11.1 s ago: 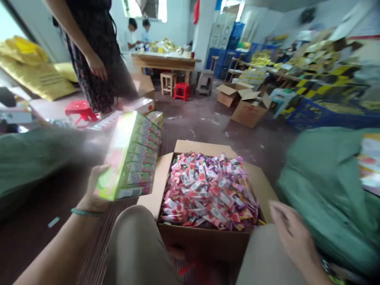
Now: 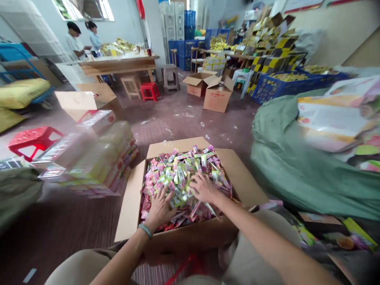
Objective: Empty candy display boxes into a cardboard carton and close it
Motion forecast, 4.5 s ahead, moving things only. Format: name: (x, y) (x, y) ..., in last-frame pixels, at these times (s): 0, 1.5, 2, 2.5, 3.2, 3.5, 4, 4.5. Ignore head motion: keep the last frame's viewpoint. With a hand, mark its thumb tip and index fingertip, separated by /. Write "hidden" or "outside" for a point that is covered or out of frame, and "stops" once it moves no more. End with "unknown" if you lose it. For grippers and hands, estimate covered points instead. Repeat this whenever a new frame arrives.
large cardboard carton: (187, 196) (187, 196) (186, 200) (190, 197) (184, 176) (181, 171) (180, 171) (190, 174)
bunch of green candy sachets: (183, 176) (183, 184) (186, 159) stops
right hand: (193, 189)/(191, 187) (213, 190)/(204, 180) unknown

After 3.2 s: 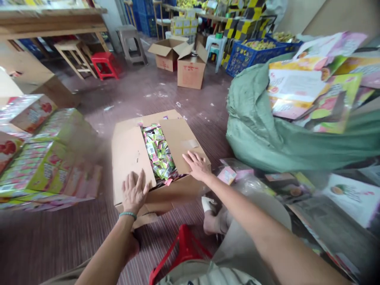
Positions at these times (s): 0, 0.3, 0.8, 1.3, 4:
large cardboard carton: (160, 166) (156, 162) (156, 162) (164, 164) (163, 156)
left hand: (146, 183)/(140, 172) (160, 177)/(154, 162) (175, 174)/(174, 162) (172, 172)/(174, 163) (136, 169)/(123, 164)
right hand: (190, 173)/(183, 157) (188, 171)/(181, 153) (204, 175)/(209, 175) (222, 177)/(216, 177) (180, 137)/(177, 135)

